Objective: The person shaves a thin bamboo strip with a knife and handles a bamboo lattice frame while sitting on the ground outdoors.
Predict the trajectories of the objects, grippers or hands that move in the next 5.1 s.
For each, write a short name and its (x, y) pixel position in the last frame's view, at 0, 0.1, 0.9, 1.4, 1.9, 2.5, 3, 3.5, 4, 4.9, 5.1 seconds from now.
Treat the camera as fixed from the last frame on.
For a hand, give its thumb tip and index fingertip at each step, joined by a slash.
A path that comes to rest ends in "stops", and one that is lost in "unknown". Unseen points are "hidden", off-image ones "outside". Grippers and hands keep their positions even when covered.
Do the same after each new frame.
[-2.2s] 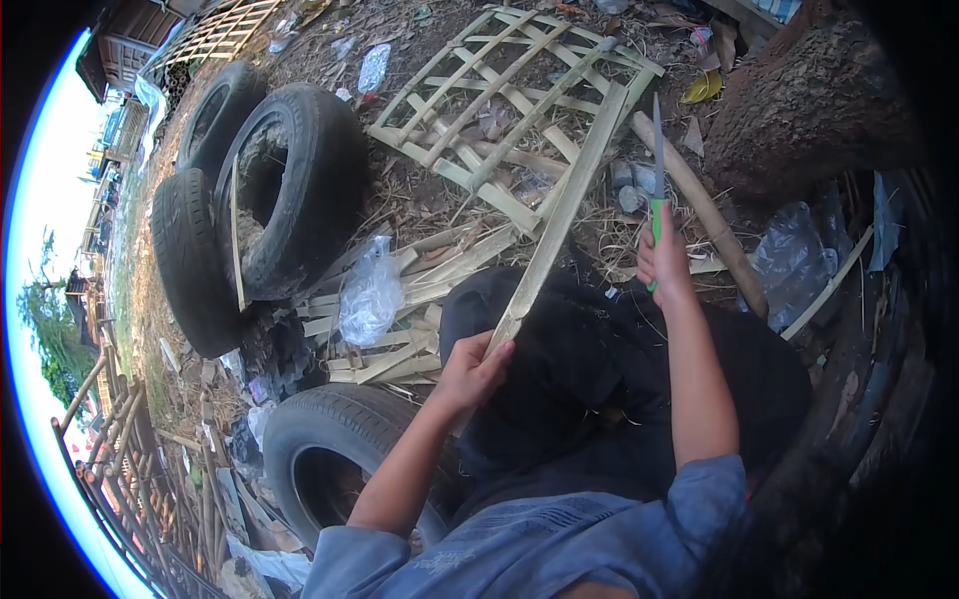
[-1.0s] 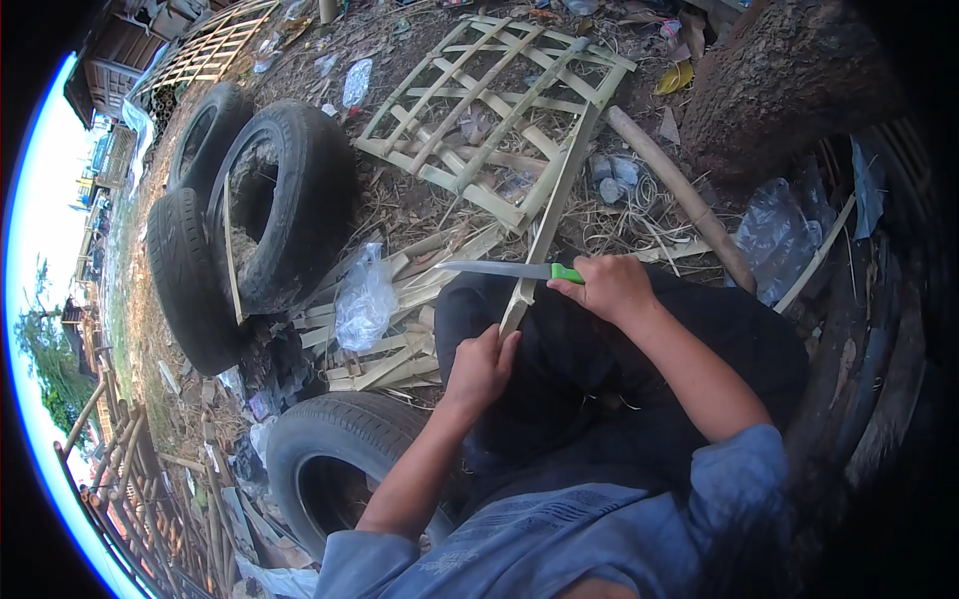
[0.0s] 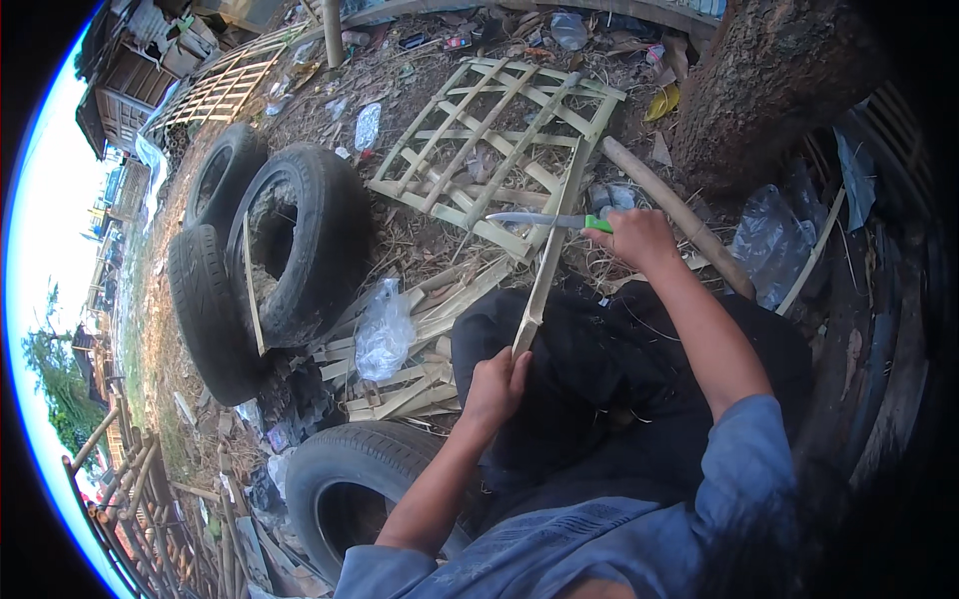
thin bamboo strip: (545, 274) (545, 273) (548, 276) (548, 275) (549, 277) (569, 280) (556, 275) (558, 279) (552, 300) (563, 296) (560, 287)
knife with green handle: (571, 222) (573, 220) (677, 131) (568, 261) (545, 289) (661, 184) (649, 214) (558, 293) (570, 285) (637, 183) (702, 176)
right hand: (586, 232)/(621, 231) (585, 230)/(620, 230) (680, 139)/(706, 159) (585, 271)/(610, 284) (559, 298)/(594, 295) (665, 192)/(686, 215) (653, 222)/(653, 254) (574, 303)/(606, 304) (585, 296)/(617, 291) (640, 197)/(665, 209) (693, 179)/(715, 197)

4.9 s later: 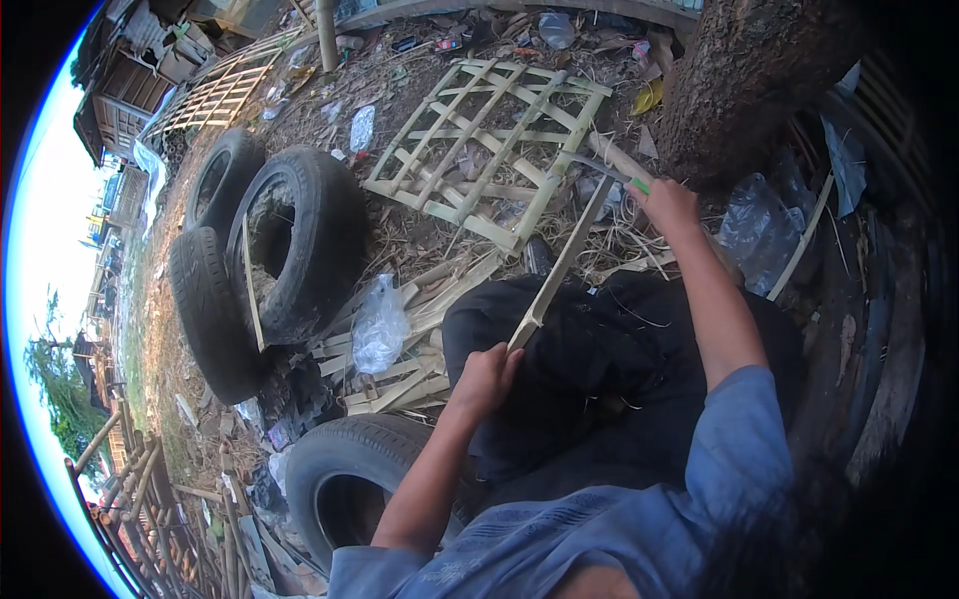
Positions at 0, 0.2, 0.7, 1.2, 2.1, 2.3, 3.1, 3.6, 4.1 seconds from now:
thin bamboo strip: (550, 288) (547, 278) (546, 266) (541, 283) (547, 295) (548, 290) (559, 287) (547, 269) (524, 272)
knife with green handle: (622, 177) (686, 168) (612, 219) (532, 302) (631, 193) (634, 179) (668, 162) (678, 182) (519, 292)
left hand: (521, 350)/(508, 362) (521, 354)/(510, 365) (514, 345)/(513, 370) (512, 351)/(505, 371) (516, 356)/(504, 372) (518, 355)/(508, 370) (518, 357)/(506, 371) (509, 343)/(508, 367) (493, 337)/(494, 364)
right hand: (625, 190)/(651, 202) (677, 171)/(700, 188) (618, 229)/(633, 254) (546, 310)/(580, 308) (630, 203)/(657, 218) (637, 190)/(668, 203) (663, 179)/(688, 199) (676, 193)/(679, 223) (538, 298)/(564, 302)

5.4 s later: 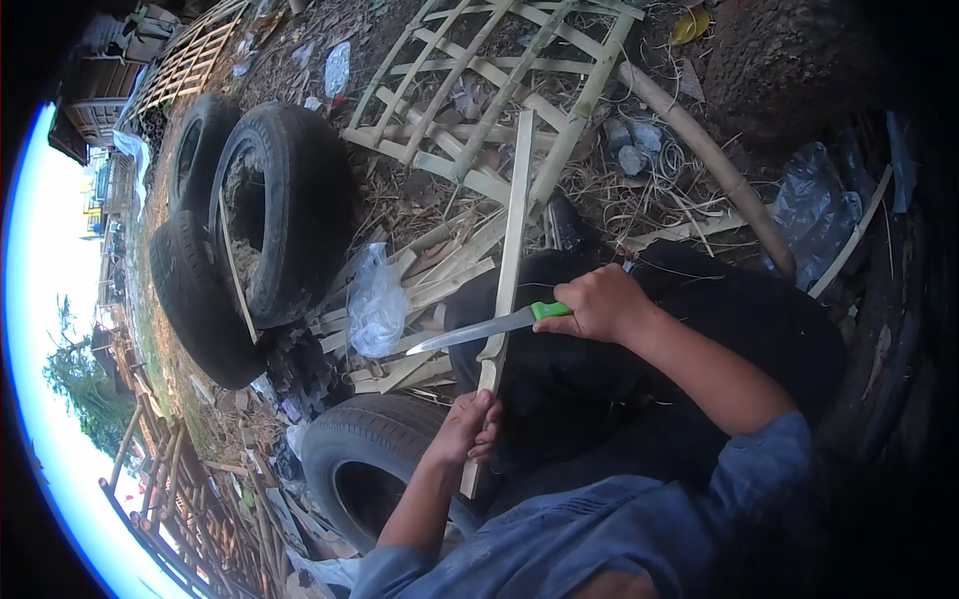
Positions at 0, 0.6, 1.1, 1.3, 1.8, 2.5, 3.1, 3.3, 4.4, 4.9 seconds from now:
thin bamboo strip: (506, 292) (530, 293) (523, 278) (523, 279) (521, 281) (522, 289) (531, 290) (529, 286) (524, 287) (527, 273)
knife with green handle: (517, 319) (616, 122) (601, 204) (531, 300) (672, 91) (549, 262) (536, 314) (532, 309) (698, 95) (641, 208)
left hand: (485, 386)/(490, 419) (503, 380)/(508, 410) (494, 375)/(506, 405) (491, 374)/(501, 404) (497, 378)/(500, 405) (512, 378)/(513, 404) (508, 386)/(502, 406) (510, 383)/(503, 399) (508, 387)/(508, 398) (509, 374)/(502, 404)
right hand: (535, 332)/(574, 306) (618, 139)/(654, 155) (608, 226)/(636, 243) (549, 311)/(590, 293) (664, 96)/(684, 125) (567, 277)/(604, 272) (555, 328)/(592, 321) (550, 326)/(589, 315) (702, 106)/(727, 133) (650, 236)/(656, 247)

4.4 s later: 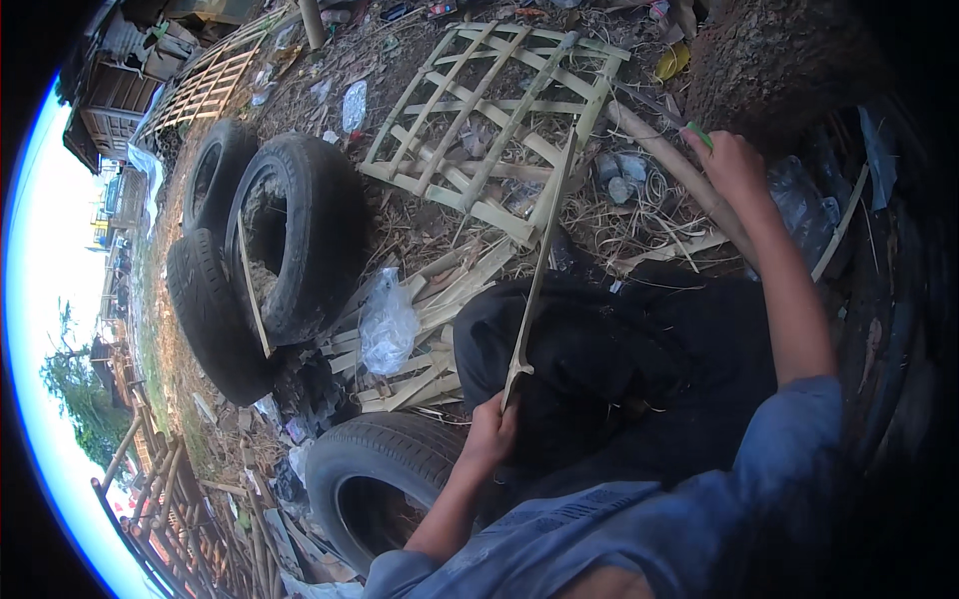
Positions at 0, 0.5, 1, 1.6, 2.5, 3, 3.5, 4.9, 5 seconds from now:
thin bamboo strip: (532, 302) (535, 288) (530, 290) (538, 297) (535, 287) (527, 293) (527, 292) (522, 284) (522, 283)
knife with green handle: (685, 124) (636, 227) (527, 311) (623, 166) (532, 312) (599, 150) (603, 221) (671, 226) (673, 213)
left hand: (516, 394)/(516, 406) (517, 381)/(510, 410) (515, 379)/(509, 409) (521, 385)/(515, 415) (511, 376)/(503, 409) (509, 369)/(496, 402) (497, 370)/(492, 403) stops
right hand: (687, 133)/(713, 157) (644, 251)/(651, 263) (543, 323)/(579, 321) (636, 176)/(662, 196) (545, 322)/(585, 319) (608, 160)/(648, 178) (615, 234)/(638, 255) (672, 230)/(681, 264) (678, 219)/(683, 256)

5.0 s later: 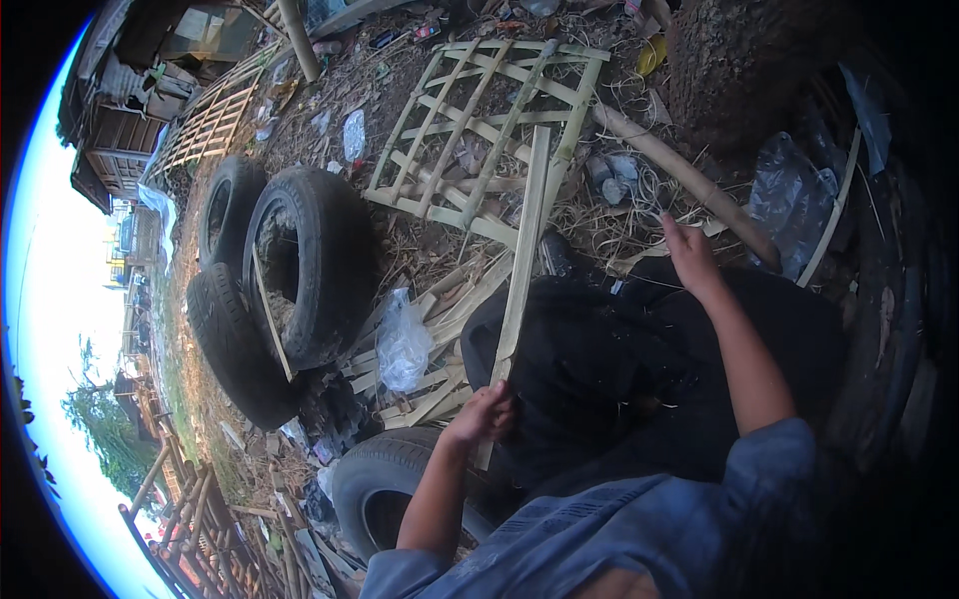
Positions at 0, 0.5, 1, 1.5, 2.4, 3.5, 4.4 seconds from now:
thin bamboo strip: (518, 297) (511, 298) (516, 313) (530, 322) (537, 321) (537, 320) (531, 327)
knife with green handle: (659, 210) (649, 203) (627, 203) (624, 215) (577, 292) (618, 228) (631, 226)
left hand: (499, 378)/(493, 411) (492, 388)/(487, 421) (495, 395)/(482, 420) (507, 390)/(491, 415) (512, 391)/(498, 411) (512, 389)/(497, 412) (509, 398)/(493, 416)
right hand: (664, 216)/(675, 251) (648, 216)/(651, 231) (649, 220)/(640, 249) (641, 231)/(636, 252) (602, 286)/(605, 305) (635, 240)/(635, 261) (641, 235)/(645, 267)

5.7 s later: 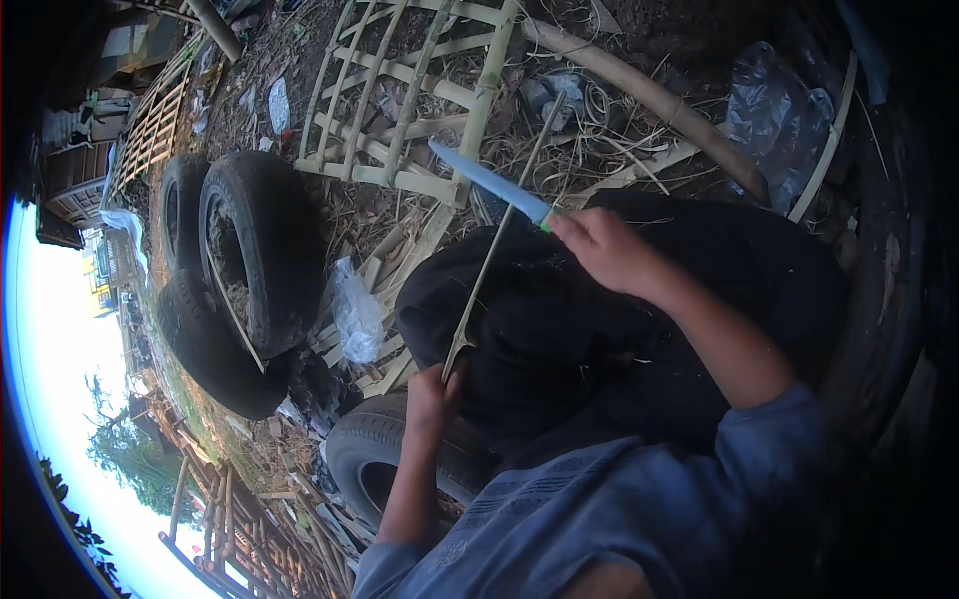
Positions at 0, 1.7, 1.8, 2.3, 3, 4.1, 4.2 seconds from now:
thin bamboo strip: (481, 280) (503, 264) (508, 262) (505, 261) (500, 260) (503, 267) (497, 260)
knife with green handle: (535, 210) (575, 172) (586, 160) (580, 162) (516, 295) (606, 91) (611, 69)
left hand: (464, 364)/(454, 385) (482, 355)/(469, 375) stops
right hand: (556, 218)/(569, 241) (592, 192)/(607, 229) (600, 176)/(611, 215) (595, 175)/(603, 216) (534, 303)/(556, 317) (611, 102)/(640, 114) (617, 82)/(640, 92)

